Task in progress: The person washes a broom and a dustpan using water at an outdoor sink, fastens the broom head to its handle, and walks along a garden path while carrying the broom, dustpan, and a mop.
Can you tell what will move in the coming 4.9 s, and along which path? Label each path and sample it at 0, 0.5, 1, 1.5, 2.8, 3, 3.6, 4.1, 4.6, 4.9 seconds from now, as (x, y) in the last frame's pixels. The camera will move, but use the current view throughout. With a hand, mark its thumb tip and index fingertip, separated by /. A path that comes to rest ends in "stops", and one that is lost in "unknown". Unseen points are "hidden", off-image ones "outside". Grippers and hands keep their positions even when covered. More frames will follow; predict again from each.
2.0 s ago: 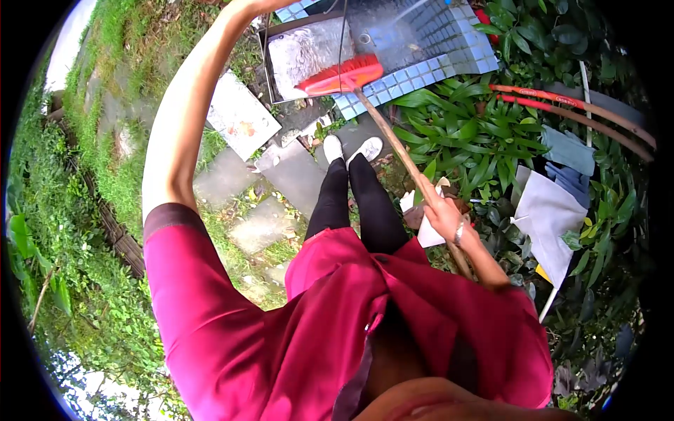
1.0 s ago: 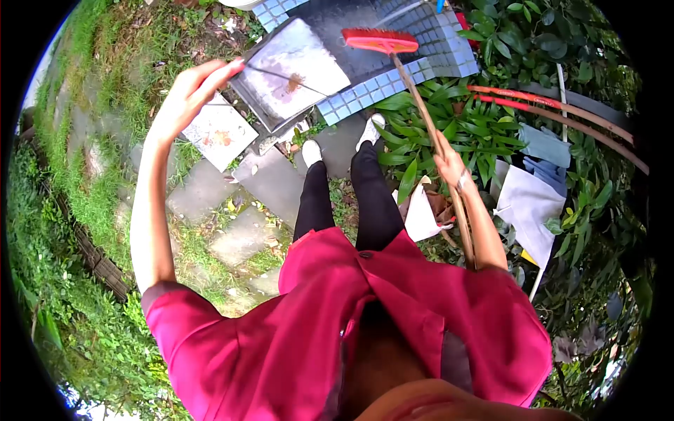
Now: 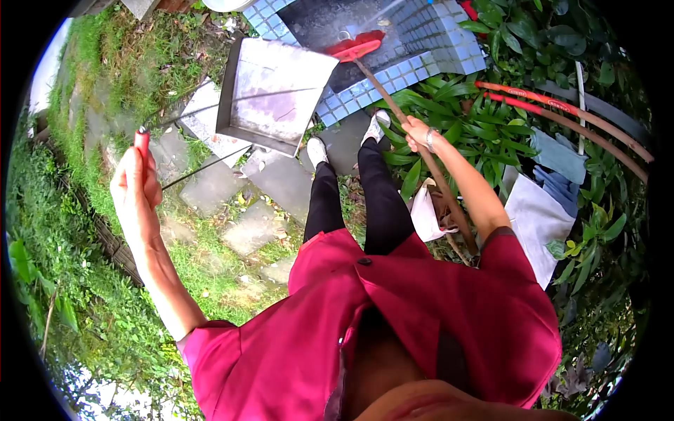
red broom with wooden handle: (396, 108) (418, 115) (418, 115) (418, 115) (418, 115) (418, 115) (418, 115) (418, 115) (403, 97) (412, 96)
metal dustpan with wire handle and red grip: (272, 95) (360, 25) outside outside outside outside (420, 6) (417, 37) (355, 8) (297, 53)
left hand: (130, 146)/(149, 159) outside outside outside outside outside outside outside (262, 5)/(248, 35) (228, 32)/(235, 33)
right hand: (402, 125)/(401, 122) (444, 111)/(441, 89) (477, 132)/(473, 117) (435, 37)/(440, 13) (405, 16)/(400, 11) (398, 15)/(392, 8) (380, 8)/(375, 2) (351, 53)/(342, 49) (421, 132)/(419, 128) (442, 169)/(438, 155)

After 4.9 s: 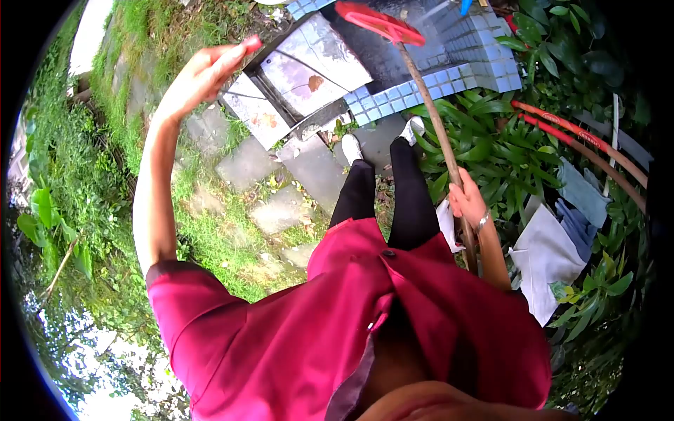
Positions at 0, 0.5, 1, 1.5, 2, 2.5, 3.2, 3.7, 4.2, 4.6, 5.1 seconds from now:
red broom with wooden handle: (432, 109) (370, 108) (386, 109) (395, 97) (430, 105) (447, 112) (451, 118) (446, 109) (453, 116) stops
metal dustpan with wire handle and red grip: (307, 67) (313, 62) (317, 66) (318, 65) (325, 55) (323, 52) (323, 56) (328, 55) (347, 35) (399, 21) (379, 13)
left hand: (243, 51)/(255, 46) (271, 21)/(261, 42) (283, 31)/(276, 45) (283, 25)/(279, 36) (263, 30)/(269, 18) (263, 30)/(268, 17) (258, 34)/(264, 21) (266, 25)/(270, 13) outside outside outside
right hand: (451, 186)/(450, 172) (386, 156)/(384, 141) (408, 162)/(411, 147) (409, 141)/(410, 125) (442, 142)/(430, 135) (462, 160)/(464, 154) (462, 176)/(458, 172) (459, 136)/(461, 138) (487, 144)/(487, 126) (485, 158)/(483, 145) (495, 159)/(493, 145)

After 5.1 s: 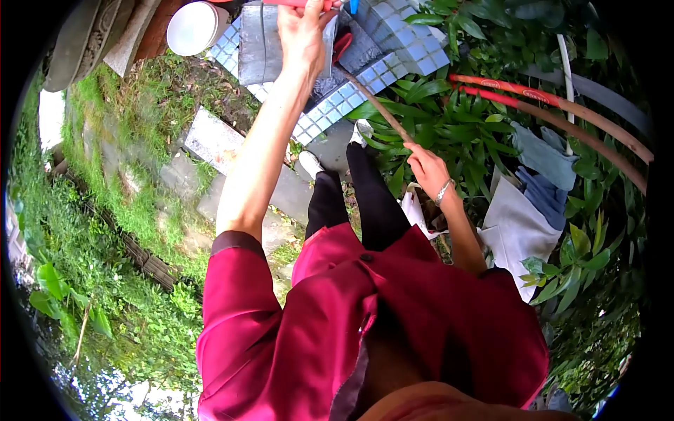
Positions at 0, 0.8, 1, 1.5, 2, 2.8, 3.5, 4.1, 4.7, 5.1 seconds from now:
metal dustpan with wire handle and red grip: (274, 44) (307, 53) (287, 70) (229, 112) (244, 64) (251, 58) stops
blue tap handle: (354, 6) (354, 6) (354, 6) (354, 6) (354, 6) outside outside outside stops
left hand: outside (188, 25)/(212, 29) (162, 37)/(179, 48) (158, 82)/(163, 90) (132, 103)/(127, 93) (319, 16)/(315, 9) (337, 15)/(337, 17) (310, 67)/(303, 72) (339, 5)/(336, 4) (325, 14)/(318, 19)
right hand: (413, 159)/(409, 145) (399, 164)/(395, 150) (395, 168)/(390, 153) (374, 172)/(368, 159) (351, 145)/(342, 133) outside outside outside stops

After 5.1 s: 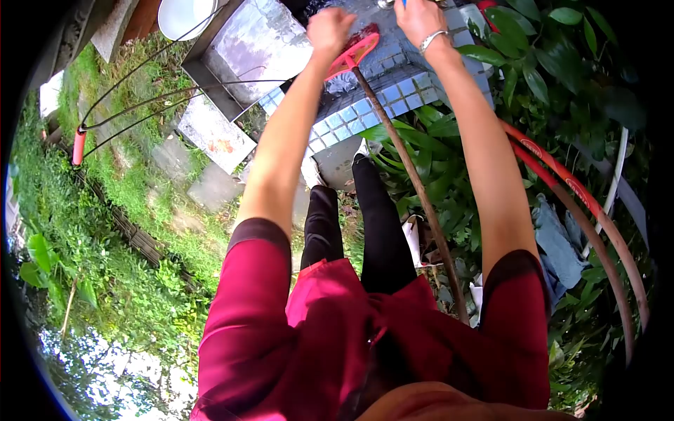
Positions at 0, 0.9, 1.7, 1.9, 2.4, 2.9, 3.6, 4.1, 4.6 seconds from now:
red broom with wooden handle: (393, 135) (374, 126) (369, 147) (370, 172) (373, 183) (373, 183) (373, 183) (373, 183) (374, 170)
metal dustpan with wire handle and red grip: (251, 55) (229, 77) (203, 171) (212, 149) (313, 64) (332, 54) (289, 103) (302, 88) (257, 77)
blue tap handle: (404, 3) (416, 25) stops
left hand: (353, 17)/(342, 21) (94, 176)/(104, 168) (77, 277)/(88, 272) (76, 274)/(90, 270) (176, 102)/(176, 98) (299, 127)/(304, 127) (58, 198)/(60, 210) unknown
right hand: outside (377, 180)/(380, 160) (364, 165)/(365, 172) (361, 198)/(368, 183) (379, 245)/(394, 213) (402, 224)/(401, 207) (307, 140)/(314, 138) (268, 134)/(272, 133) (368, 199)/(374, 177)

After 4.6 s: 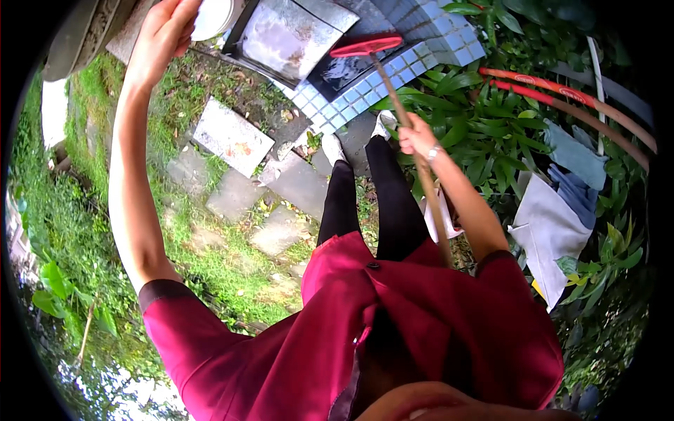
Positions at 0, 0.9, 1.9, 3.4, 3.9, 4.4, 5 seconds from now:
red broom with wooden handle: (400, 109) (422, 106) (428, 43) (443, 80) (396, 98) (401, 102) (401, 102)
metal dustpan with wire handle and red grip: (291, 38) (216, 83) (211, 89) (232, 63) (238, 61) (252, 48) (305, 31)
left hand: outside (222, 130)/(211, 122) (292, 168)/(270, 164) (299, 198)/(282, 198) (299, 196)/(284, 196) (344, 175)/(337, 165) (254, 48)/(280, 48)
right hand: (400, 132)/(401, 115) (473, 187)/(469, 158) (489, 69)/(492, 74) (497, 126)/(495, 114) (407, 115)/(409, 102) (334, 99)/(334, 93) (355, 120)/(354, 113)

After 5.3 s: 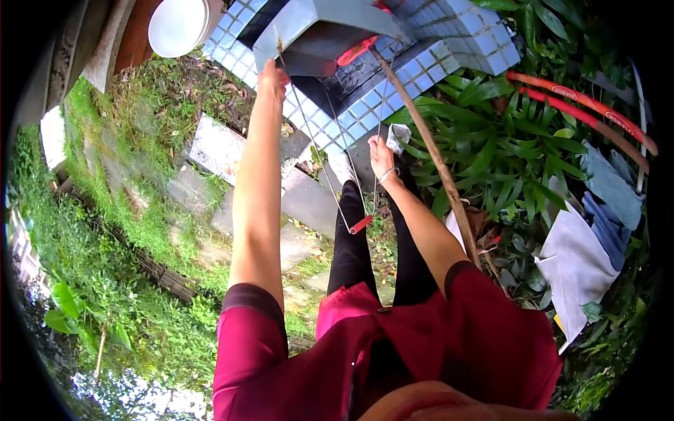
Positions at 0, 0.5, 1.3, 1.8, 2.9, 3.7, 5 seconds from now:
red broom with wooden handle: (419, 123) (419, 123) (419, 123) (419, 123) (365, 88) (450, 96) (413, 111)
metal dustpan with wire handle and red grip: (321, 32) (314, 28) (360, 4) (336, 12) (229, 126) (204, 128) (221, 122)
left hand: (268, 56)/(285, 66) (279, 49)/(308, 46) (324, 0)/(326, 20) (289, 15)/(289, 36) (188, 138)/(195, 144) (175, 156)/(180, 169) (217, 163)/(204, 164)
right hand: (377, 136)/(368, 143) (382, 145)/(393, 121) outside (432, 81)/(441, 59) (410, 120)/(405, 110) (487, 172)/(481, 151) (430, 147)/(428, 118)

